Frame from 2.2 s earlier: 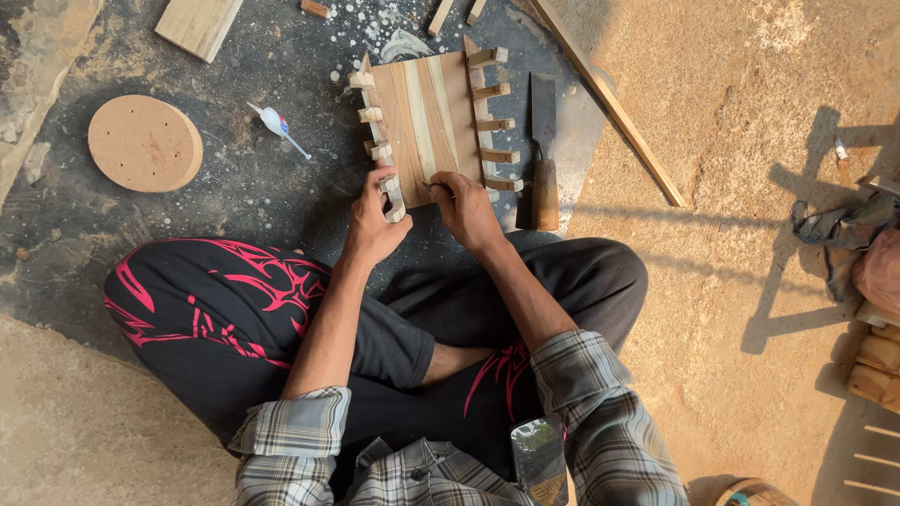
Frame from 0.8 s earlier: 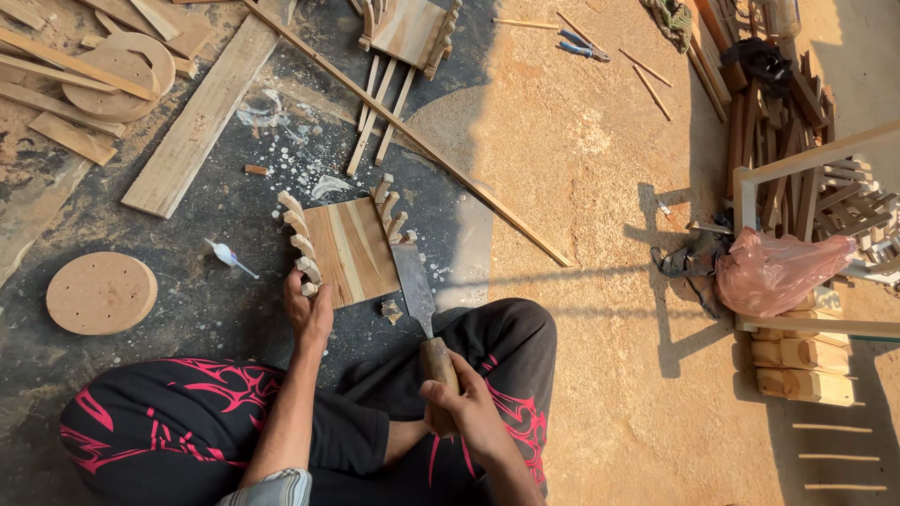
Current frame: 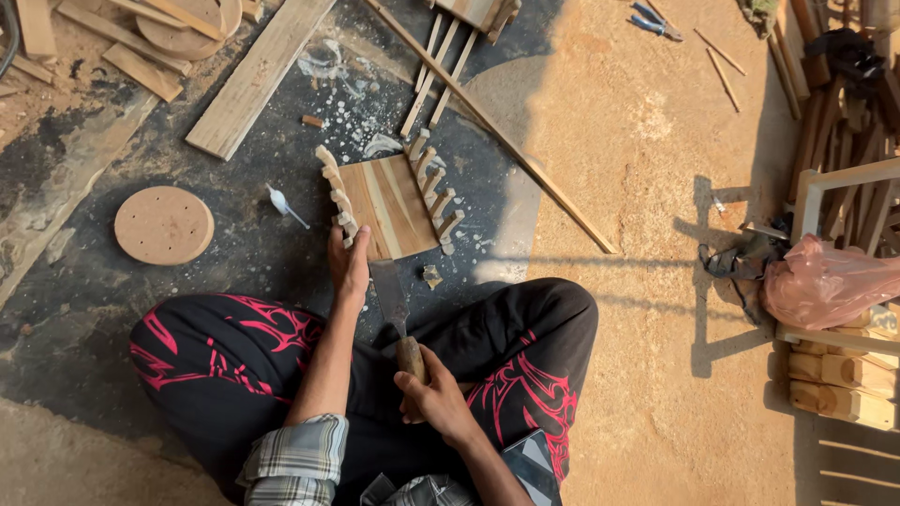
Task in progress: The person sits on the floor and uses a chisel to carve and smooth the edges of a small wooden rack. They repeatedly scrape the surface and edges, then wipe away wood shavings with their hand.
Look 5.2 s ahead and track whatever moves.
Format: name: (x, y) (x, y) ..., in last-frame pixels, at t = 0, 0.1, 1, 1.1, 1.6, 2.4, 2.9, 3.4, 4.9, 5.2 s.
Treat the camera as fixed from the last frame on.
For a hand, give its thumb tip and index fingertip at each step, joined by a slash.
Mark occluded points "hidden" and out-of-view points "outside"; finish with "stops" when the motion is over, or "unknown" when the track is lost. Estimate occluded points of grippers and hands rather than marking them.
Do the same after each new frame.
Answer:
wide chisel with wooden handle: (402, 333) (403, 340) (406, 326) (405, 326) (401, 322) (401, 320) (405, 312) (410, 327) (411, 319) (407, 310)
left hand: (364, 221)/(342, 207) (366, 225)/(348, 209) (348, 221)/(350, 216) (349, 222)/(349, 216) (346, 223)/(350, 216) (348, 224)/(351, 216) (358, 228)/(355, 219) (331, 222)/(358, 220) (352, 227)/(365, 232) (354, 225)/(367, 230)
right hand: (399, 374)/(408, 343) (399, 382)/(412, 349) (405, 363)/(418, 331) (403, 363)/(417, 331) (399, 357)/(414, 326) (400, 353)/(414, 325) (402, 345)/(414, 320) (407, 360)/(419, 331) (410, 350)/(426, 326) (407, 343)/(421, 318)

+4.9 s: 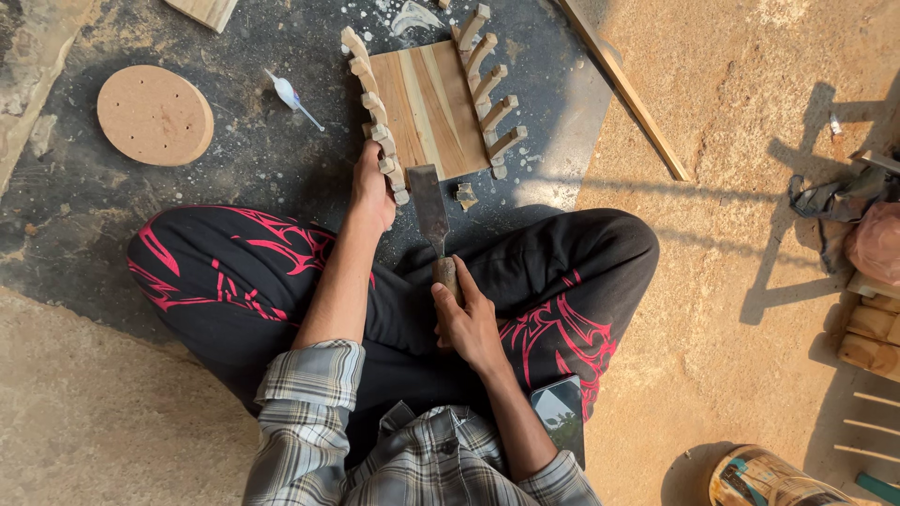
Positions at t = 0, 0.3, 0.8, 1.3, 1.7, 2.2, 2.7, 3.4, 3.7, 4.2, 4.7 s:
left hand: (375, 131)/(391, 138) (377, 128)/(393, 135) (371, 131)/(395, 132) (372, 148)/(384, 131) (372, 151)/(383, 152) (376, 152)/(388, 150) (373, 151)/(389, 147) (379, 155)/(394, 153) (381, 151)/(394, 156) (380, 149)/(397, 153) (383, 158)/(401, 159)

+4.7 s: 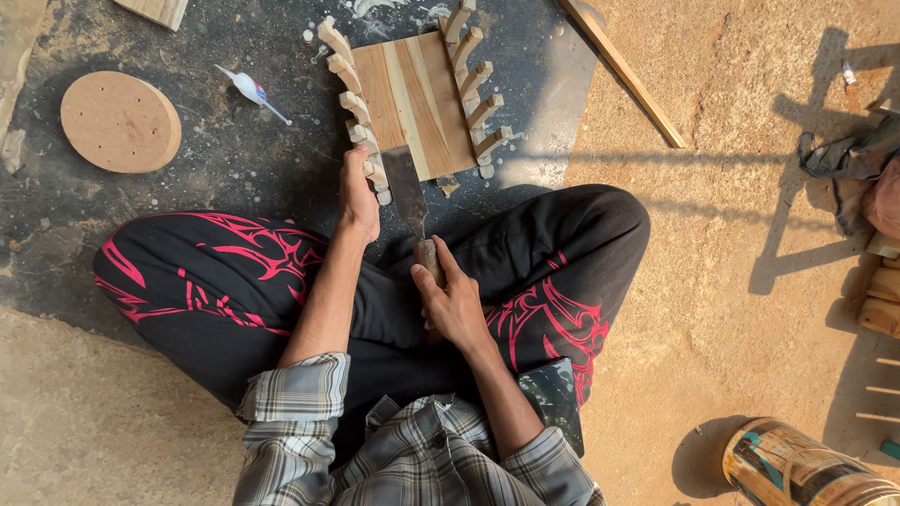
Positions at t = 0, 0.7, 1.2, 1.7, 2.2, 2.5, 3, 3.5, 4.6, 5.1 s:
wide chisel with wooden handle: (422, 233) (421, 234) (428, 270) (423, 273) (419, 267) (418, 264) (417, 260) (408, 263) (425, 262) (434, 256)
right hand: (417, 272)/(437, 240) (416, 269)/(436, 238) (421, 314)/(438, 281) (434, 306)/(421, 293) (429, 296)/(415, 292) (428, 293)/(414, 291) (429, 288)/(410, 284) (411, 291)/(405, 284) (419, 307)/(441, 261) (425, 300)/(449, 257)

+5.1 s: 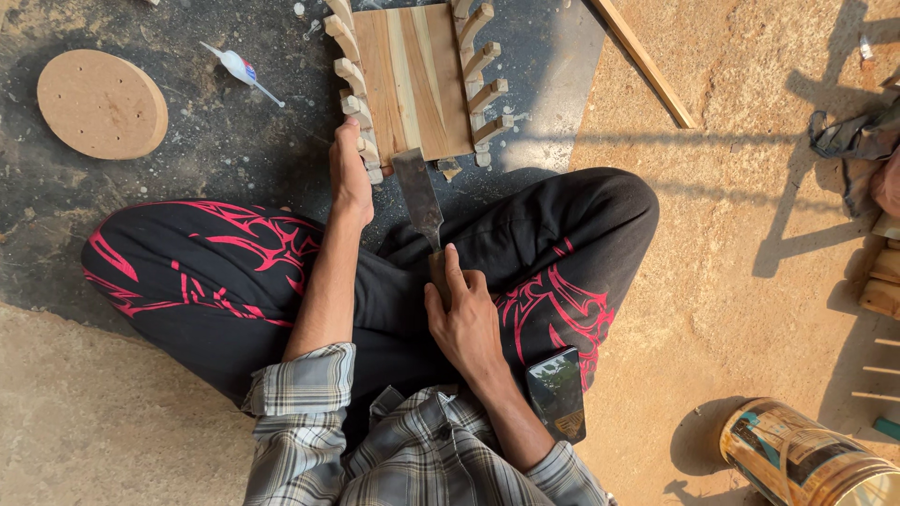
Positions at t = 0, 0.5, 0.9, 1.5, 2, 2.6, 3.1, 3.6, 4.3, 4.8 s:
wide chisel with wooden handle: (436, 245) (430, 244) (431, 247) (429, 244) (447, 244) (424, 243) (413, 247) (416, 235) (412, 237) (410, 241)
right hand: (428, 289)/(452, 245) (427, 288)/(446, 244) (427, 288)/(445, 244) (426, 279)/(452, 245) (441, 285)/(454, 257) (413, 301)/(419, 255) (406, 303)/(411, 258) (405, 295)/(410, 250) (404, 296)/(409, 251) (408, 300)/(410, 257)

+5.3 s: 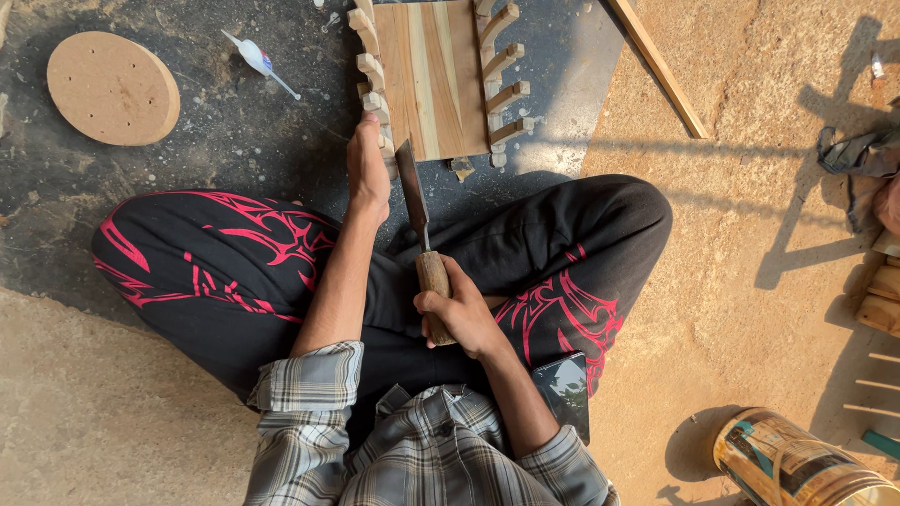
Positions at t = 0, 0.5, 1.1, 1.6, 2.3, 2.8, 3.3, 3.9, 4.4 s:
wide chisel with wooden handle: (425, 243) (423, 240) (419, 222) (427, 222) (414, 214) (404, 154) (403, 100) (470, 209) (453, 221)
left hand: (366, 118)/(385, 110) (369, 117)/(392, 113) (368, 121)/(391, 119) (370, 116)/(396, 123) (363, 121)/(387, 128) (364, 123)/(391, 126) (368, 124)/(389, 113) stops
right hand: (417, 299)/(422, 256) (417, 295)/(422, 251) (412, 279)/(418, 234) (422, 280)/(427, 233) (411, 269)/(414, 226) (398, 207)/(405, 172) (395, 149)/(399, 122) (467, 268)/(482, 210) (456, 293)/(473, 232)

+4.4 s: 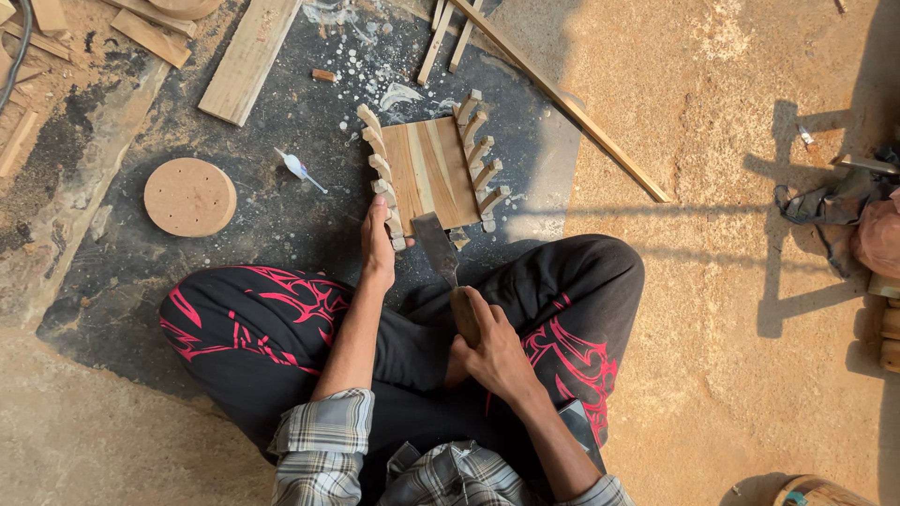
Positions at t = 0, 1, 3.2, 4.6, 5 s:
wide chisel with wooden handle: (454, 282) (432, 243) (422, 241) stops
silver-blue smartphone with two camera lenses: hidden hidden hidden (437, 311) (284, 424)
left hand: (377, 200)/(395, 196) (375, 200)/(397, 200) (377, 200)/(389, 193) (388, 192)/(389, 187) (357, 201)/(366, 194)
right hand: (458, 341)/(469, 285) (434, 285)/(454, 248) unknown

